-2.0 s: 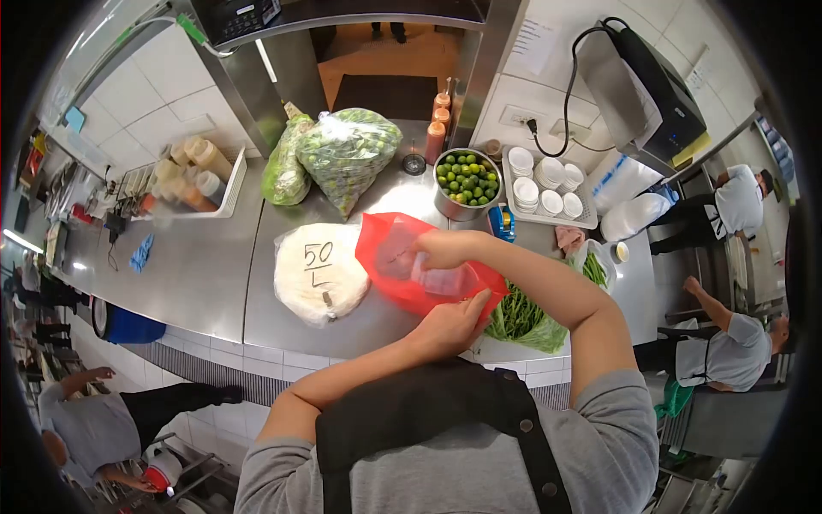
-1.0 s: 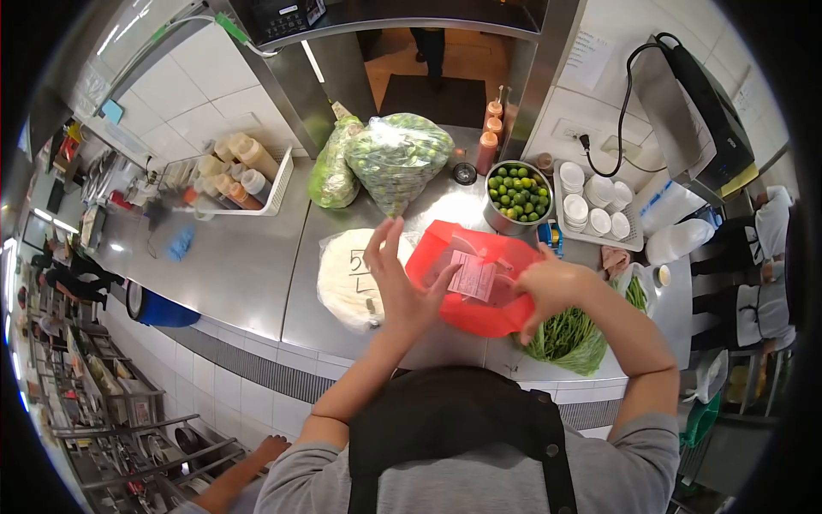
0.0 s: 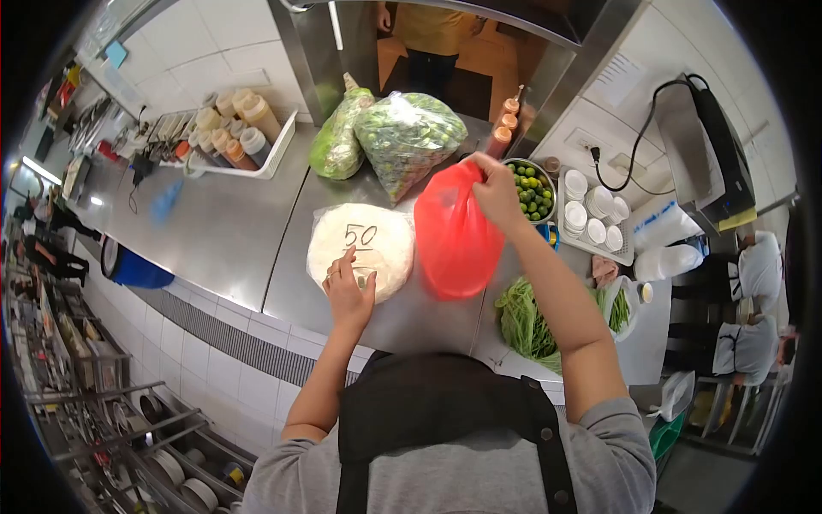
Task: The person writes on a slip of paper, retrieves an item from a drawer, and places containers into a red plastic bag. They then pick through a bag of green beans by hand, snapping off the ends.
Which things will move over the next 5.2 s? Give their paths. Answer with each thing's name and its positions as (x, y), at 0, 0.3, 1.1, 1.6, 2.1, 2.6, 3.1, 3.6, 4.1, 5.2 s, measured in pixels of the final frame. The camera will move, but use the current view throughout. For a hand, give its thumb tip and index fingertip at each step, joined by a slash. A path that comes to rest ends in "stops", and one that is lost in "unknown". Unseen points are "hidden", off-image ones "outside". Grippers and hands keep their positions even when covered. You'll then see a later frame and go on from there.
red plastic bag: (457, 234) (450, 201) (457, 197) stops
left hand: (374, 277)/(353, 247) (373, 278)/(356, 253) (446, 504)/(521, 434) outside outside outside outside outside outside outside
right hand: (479, 181)/(468, 166) (479, 164)/(471, 145) (525, 309)/(527, 297) unknown

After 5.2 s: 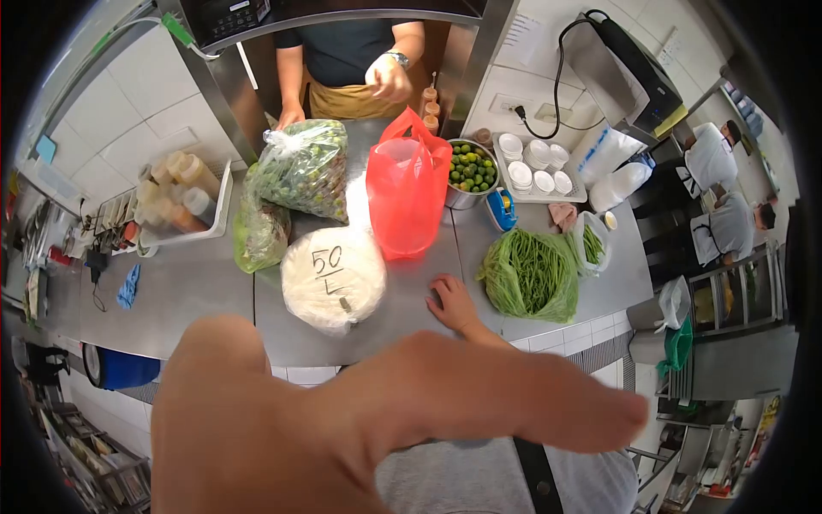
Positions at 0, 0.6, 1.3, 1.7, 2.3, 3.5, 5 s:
left hand: outside (354, 345)/(337, 374) outside outside unknown
right hand: (431, 300)/(434, 288) (430, 299)/(434, 287) (430, 299)/(434, 288) (430, 299)/(434, 287) (430, 299)/(434, 288) (403, 312)/(403, 303) (380, 286)/(397, 264)

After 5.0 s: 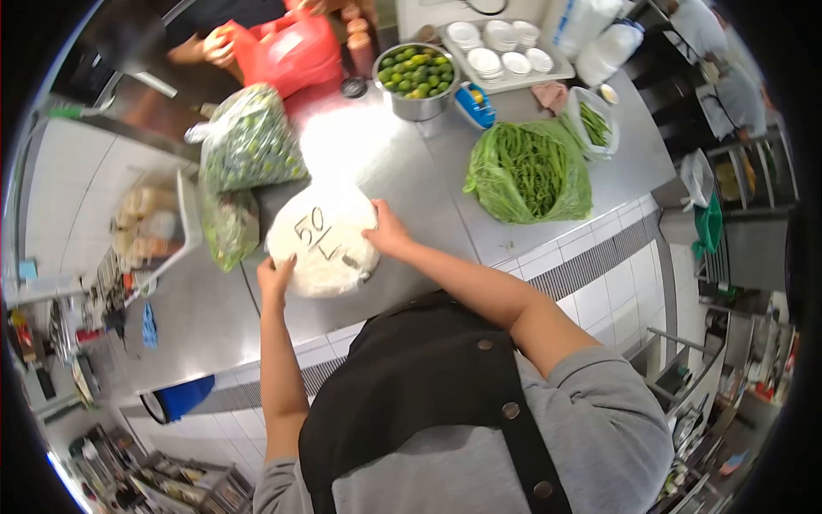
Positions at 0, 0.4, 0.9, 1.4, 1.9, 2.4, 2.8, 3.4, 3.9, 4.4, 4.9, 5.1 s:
round white package marked 50 L: (322, 238) (351, 242) stops
small bunch of green beans: hidden hidden hidden (533, 120) (540, 121) (500, 115) (478, 125) (509, 156) (495, 137) (521, 130) (478, 129) (488, 128)
left hand: (292, 257)/(286, 259) (327, 285)/(326, 293) (484, 207)/(463, 216) (539, 149)/(526, 141) (538, 129)/(536, 125) (484, 98)/(480, 102) (469, 116)/(469, 120) (510, 150)/(512, 154) (510, 138)/(502, 138) (527, 130)/(522, 123) (476, 123)/(474, 119) (478, 125)/(478, 123)
right hand: (361, 232)/(373, 202) (410, 240)/(399, 205) (507, 124)/(507, 121) (543, 123)/(537, 115) (550, 116)/(546, 118) (536, 155)/(526, 140) (554, 108)/(551, 109) (514, 129)/(507, 131) (522, 124)/(523, 119) (544, 128)/(545, 131) (537, 147)/(534, 136) (543, 126)/(540, 121)

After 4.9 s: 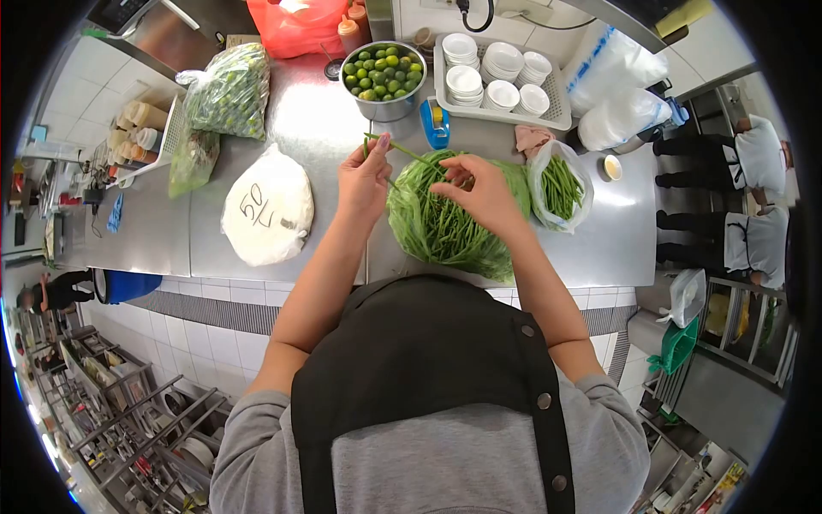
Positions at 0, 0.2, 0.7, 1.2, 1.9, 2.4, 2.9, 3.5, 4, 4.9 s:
small bunch of green beans: (383, 148) (384, 149) (374, 184) (379, 174) (449, 170) (385, 197) (352, 163) (432, 225) (398, 167) (369, 140)
left hand: (380, 141)/(385, 137) (381, 144)/(387, 141) (359, 162)/(366, 163) (392, 164)/(390, 169) (464, 183)/(464, 177) (400, 201)/(401, 193) (365, 161)/(385, 159) (449, 225)/(451, 231) (416, 156)/(425, 157) (383, 125)/(388, 121)
right hand: (439, 186)/(447, 173) (444, 165)/(445, 159) (457, 193)/(451, 189) (440, 159)/(438, 154) (481, 168)/(486, 163) (449, 212)/(448, 215) (424, 154)/(437, 154) (455, 192)/(463, 191) (441, 182)/(428, 171) (432, 165)/(429, 168)

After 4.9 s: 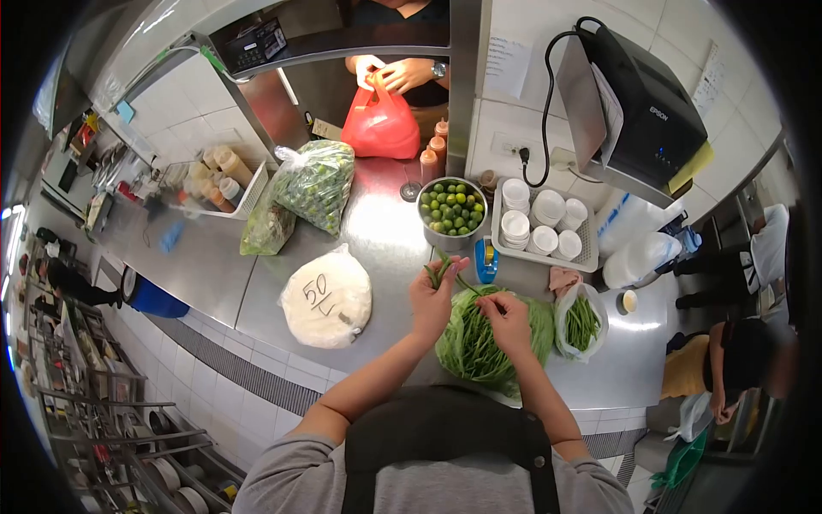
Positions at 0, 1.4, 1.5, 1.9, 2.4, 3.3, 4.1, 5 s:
small bunch of green beans: (441, 272) (442, 301) (442, 303) (434, 293) (481, 291) (436, 277) (459, 297) (479, 298)
left hand: (455, 265)/(458, 261) (441, 286)/(449, 282) (440, 292)/(448, 286) (437, 281)/(444, 281) (497, 305)/(491, 299) (463, 271)/(464, 267) (467, 287)/(470, 286) (497, 309)/(495, 301)
right hand: (483, 301)/(480, 302) (499, 319)/(495, 316) (496, 312)/(491, 308) (491, 295)/(487, 292) (510, 299)/(511, 296) (488, 309)/(487, 303) (509, 290)/(504, 286) (502, 303)/(505, 285)

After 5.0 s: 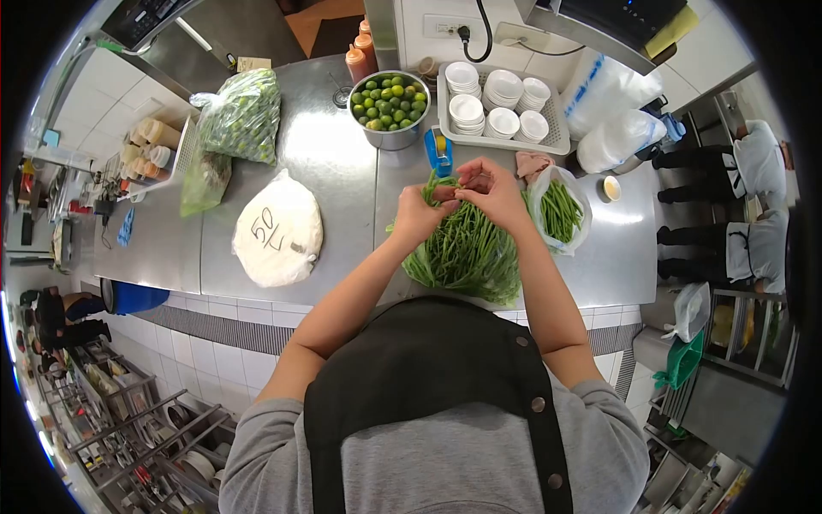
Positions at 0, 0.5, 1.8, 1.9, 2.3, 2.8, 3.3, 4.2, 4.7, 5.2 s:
small bunch of green beans: (433, 193) (424, 208) (381, 195) (396, 205) (390, 214) (417, 213) (411, 198) (395, 195) (384, 192) (368, 188)
left hand: (456, 202)/(453, 195) (449, 214)/(446, 210) (402, 189)/(407, 180) (406, 201)/(414, 189) (400, 212)/(400, 208) (435, 217)/(435, 210) (441, 198)/(442, 191) (432, 189)/(432, 196) (425, 184)/(422, 185) (402, 170)/(401, 175)
right hand: (460, 195)/(460, 174) (471, 192)/(470, 176) (464, 234)/(464, 227) (465, 219)/(466, 214) (445, 189)/(444, 188) (451, 197)/(448, 193) (469, 194)/(473, 190) (453, 212)/(463, 214) (442, 192)/(438, 202) (445, 229)/(450, 223)

